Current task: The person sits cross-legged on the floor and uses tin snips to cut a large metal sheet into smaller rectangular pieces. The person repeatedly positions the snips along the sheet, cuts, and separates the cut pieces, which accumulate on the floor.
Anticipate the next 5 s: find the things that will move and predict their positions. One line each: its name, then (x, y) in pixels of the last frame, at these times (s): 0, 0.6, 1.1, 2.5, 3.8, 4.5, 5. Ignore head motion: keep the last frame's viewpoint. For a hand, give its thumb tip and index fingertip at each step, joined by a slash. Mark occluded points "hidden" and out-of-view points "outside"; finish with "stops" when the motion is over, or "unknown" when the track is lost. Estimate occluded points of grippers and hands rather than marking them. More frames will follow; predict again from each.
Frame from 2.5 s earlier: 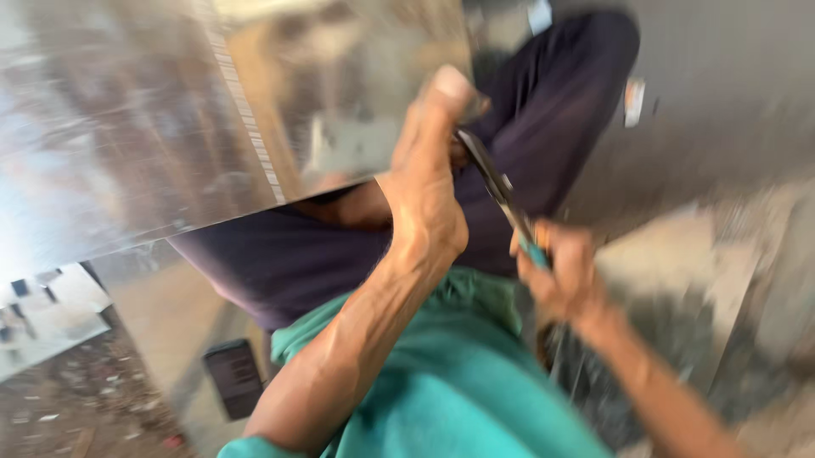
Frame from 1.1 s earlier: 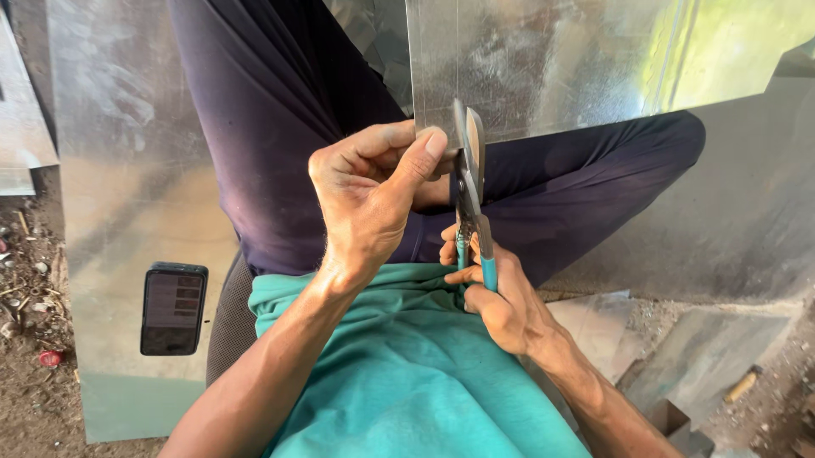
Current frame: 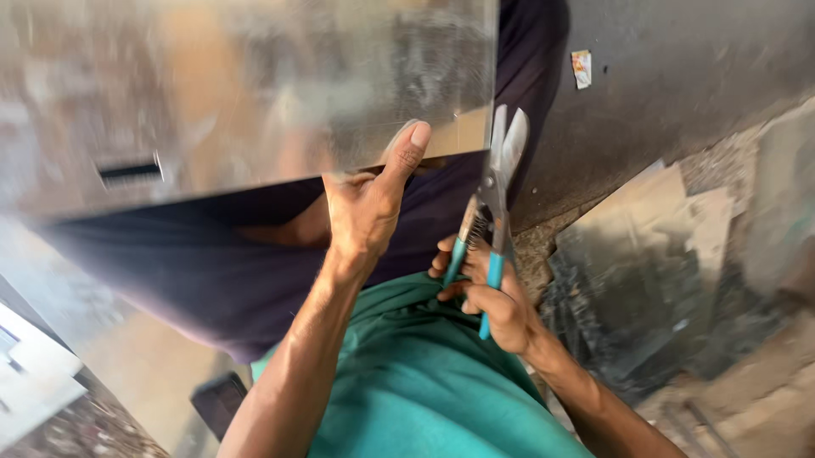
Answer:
tin snips with teal handles: (490, 210) (463, 186) (493, 192) (292, 222) (423, 180) (432, 160) (436, 161)
large shiny metal sheet: (242, 95) (251, 91) (253, 75) (155, 40) (101, 102) (196, 84) (159, 77)
left hand: (417, 139)/(410, 129) (443, 131)/(432, 112) (437, 102)/(428, 101) (139, 225)/(138, 199) (261, 142)/(281, 160) (380, 106)/(361, 84) (354, 76)/(342, 75)
right hand: (474, 296)/(446, 249) (460, 269)/(442, 239) (517, 245)/(524, 241) (341, 306)/(306, 274) (437, 271)/(409, 233) (443, 253)/(415, 203) (457, 214)/(464, 212)

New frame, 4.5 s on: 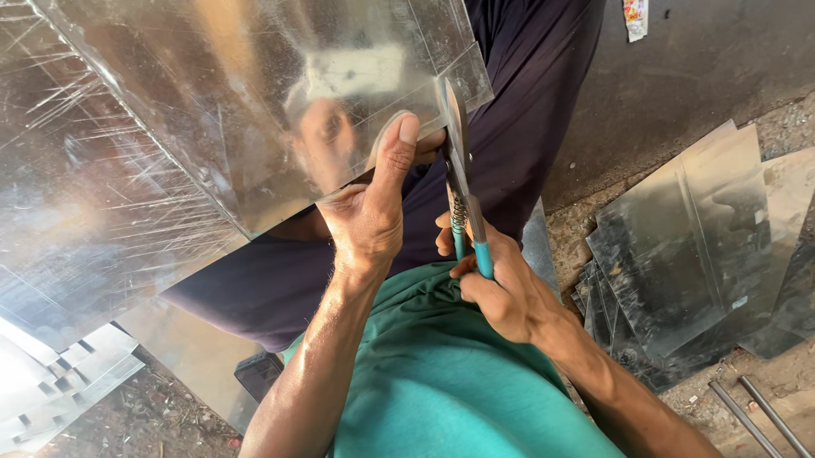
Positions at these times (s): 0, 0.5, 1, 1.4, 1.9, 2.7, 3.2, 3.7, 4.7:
tin snips with teal handles: (461, 184) (465, 181) (463, 197) (392, 228) (366, 201) (432, 226) (470, 186) (470, 165) (480, 184)
large shiny metal sheet: (216, 127) hidden outside hidden outside hidden (142, 121) (92, 168) outside
left hand: (405, 141)/(386, 111) (377, 119)/(365, 107) (257, 213)/(241, 192) (224, 209)/(228, 190) (230, 204)/(237, 184) (162, 129)/(236, 178) (412, 134)/(353, 93) (413, 122)/(410, 104) (231, 293)/(230, 257)
right hand: (469, 285)/(441, 227) (486, 238)/(493, 235) (491, 262)/(487, 258) (443, 320)/(406, 286) (412, 292)/(383, 261) (469, 285)/(436, 265) (470, 277)/(447, 222) (470, 241)/(463, 238) (502, 244)/(494, 231)

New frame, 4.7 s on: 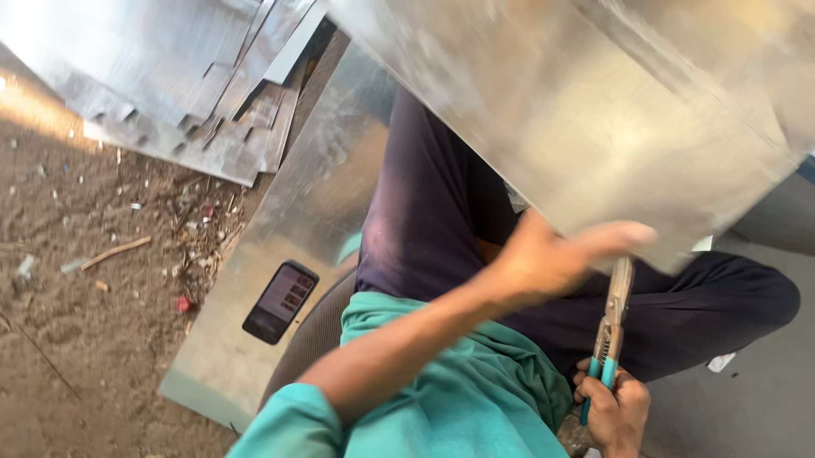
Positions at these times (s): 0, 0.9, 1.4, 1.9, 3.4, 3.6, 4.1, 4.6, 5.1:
tin snips with teal handles: (610, 331) (603, 315) (587, 289) (570, 284) (585, 250) (587, 253) (643, 312) (642, 291) (629, 294)
large shiny metal sheet: (599, 108) outside outside outside hidden hidden hidden hidden hidden
large shiny metal sheet: hidden outside hidden hidden (708, 144) (716, 138) (559, 102) (578, 126) (599, 122)
left hand: (618, 235)/(618, 219) outside unknown
right hand: (584, 378)/(578, 365) (583, 370)/(575, 361) (576, 346)/(564, 337) (556, 350)/(549, 341) (573, 313)/(557, 290) (568, 311)/(559, 309) (601, 358)/(588, 317) (602, 347)/(599, 308) (630, 341)/(628, 337)

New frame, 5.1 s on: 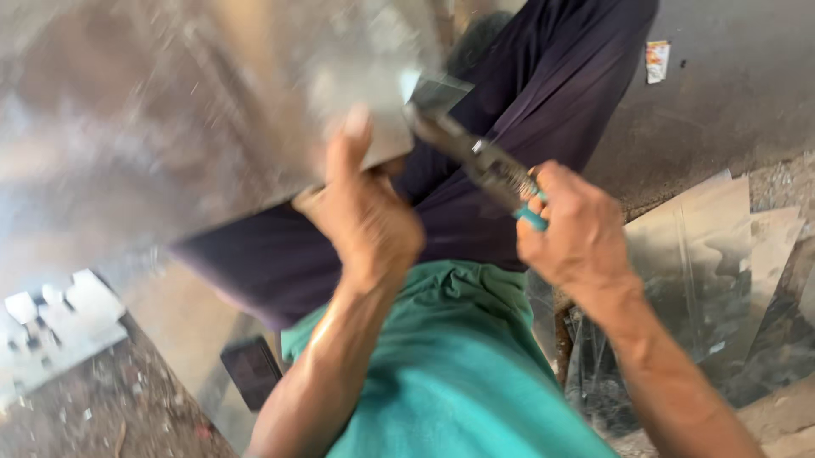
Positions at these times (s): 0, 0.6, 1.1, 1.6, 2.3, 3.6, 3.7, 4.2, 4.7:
tin snips with teal handles: (484, 163) (481, 174) (367, 201) (379, 180) (492, 181) (504, 154) (482, 170) (421, 215) (337, 193)
large shiny metal sheet: (204, 121) (197, 113) (298, 48) (288, 49) (226, 98) (161, 109) (156, 109) (235, 45) (221, 26)
left hand: (371, 85)/(351, 72) (19, 242)/(50, 185) (240, 191)/(244, 173) (236, 177)/(242, 170) (390, 97)/(389, 87) (419, 136)/(378, 108) (295, 188)/(263, 166) (166, 177)/(197, 181) (200, 184)/(205, 163)
right hand: (519, 211)/(518, 204) (498, 258)/(484, 255) (407, 295)/(366, 245) (412, 257)/(404, 257) (486, 280)/(452, 228) (496, 238)/(492, 233) (496, 238)/(492, 233) (457, 299)/(435, 278) (380, 284)/(343, 242)

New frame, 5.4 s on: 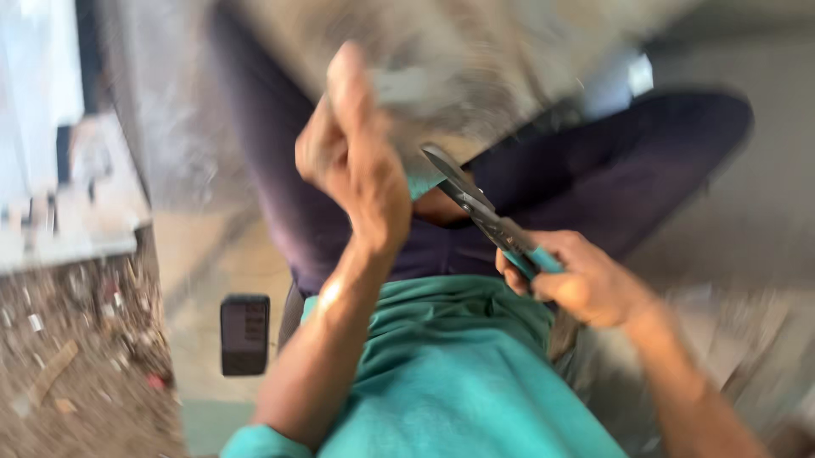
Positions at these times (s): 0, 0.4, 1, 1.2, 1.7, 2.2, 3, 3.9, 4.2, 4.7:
tin snips with teal handles: (486, 216) (542, 206) (536, 191) (539, 198) (539, 220) (463, 205) (465, 194) (519, 195) (521, 193) (533, 197)
large shiny metal sheet: (471, 70) (394, 79) (396, 75) (387, 62) (328, 56) (555, 43) (546, 45) (349, 65) (344, 72) (341, 53)
left hand: (358, 60)/(378, 126) (542, 136)/(531, 119) (567, 129)/(552, 111) (586, 82)/(553, 73) (296, 94)/(316, 76) (396, 149)/(393, 135) (399, 145)/(397, 140) (520, 123)/(512, 106) (522, 127)/(506, 106) (513, 123)/(506, 126)
right hand: (527, 281)/(502, 268) (521, 296)/(498, 243) (514, 259)/(502, 255) (541, 252)/(541, 250) (539, 270)/(535, 271) (480, 302)/(444, 255) (480, 270)/(475, 269) (503, 279)/(484, 230) (509, 274)/(491, 230) (555, 253)/(559, 242)

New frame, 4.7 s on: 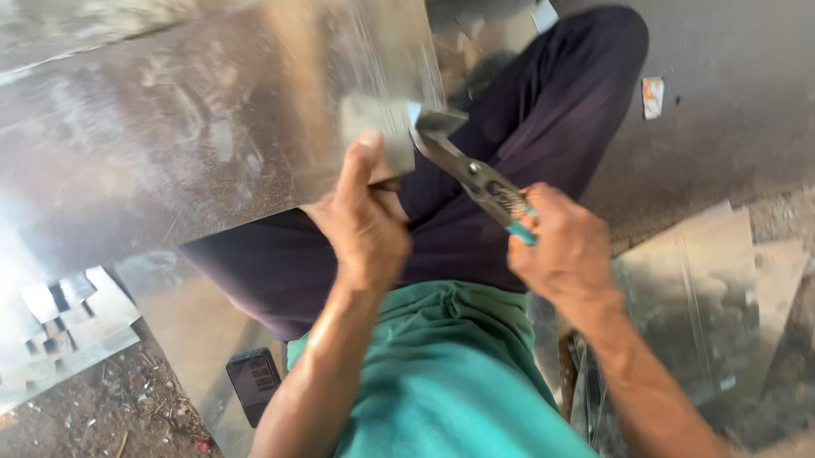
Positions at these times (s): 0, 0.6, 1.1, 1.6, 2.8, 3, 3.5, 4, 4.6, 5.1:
tin snips with teal handles: (476, 178) (476, 177) (466, 181) (420, 216) (387, 209) (476, 221) (476, 196) (491, 203) (476, 214) (370, 214)
large shiny metal sheet: (204, 127) outside outside hidden hidden hidden hidden hidden hidden hidden
large shiny metal sheet: hidden outside outside outside (324, 48) (238, 100) (266, 112) (236, 107) (250, 110) (416, 27)
left hand: (387, 129)/(391, 130) (145, 254)/(130, 225) outside (209, 199)/(203, 189) (81, 128)/(161, 148) (351, 136)/(367, 164) (433, 149)/(418, 128) (450, 95)/(428, 96) (103, 228)/(126, 212) (258, 179)/(268, 167)
right hand: (516, 230)/(519, 216) (505, 231)/(501, 219) (495, 246)/(480, 223) (453, 287)/(435, 277) (436, 278)/(407, 258) (463, 303)/(439, 247) (472, 274)/(452, 234) (503, 255)/(498, 249) (486, 288)/(477, 285) (398, 314)/(367, 265)

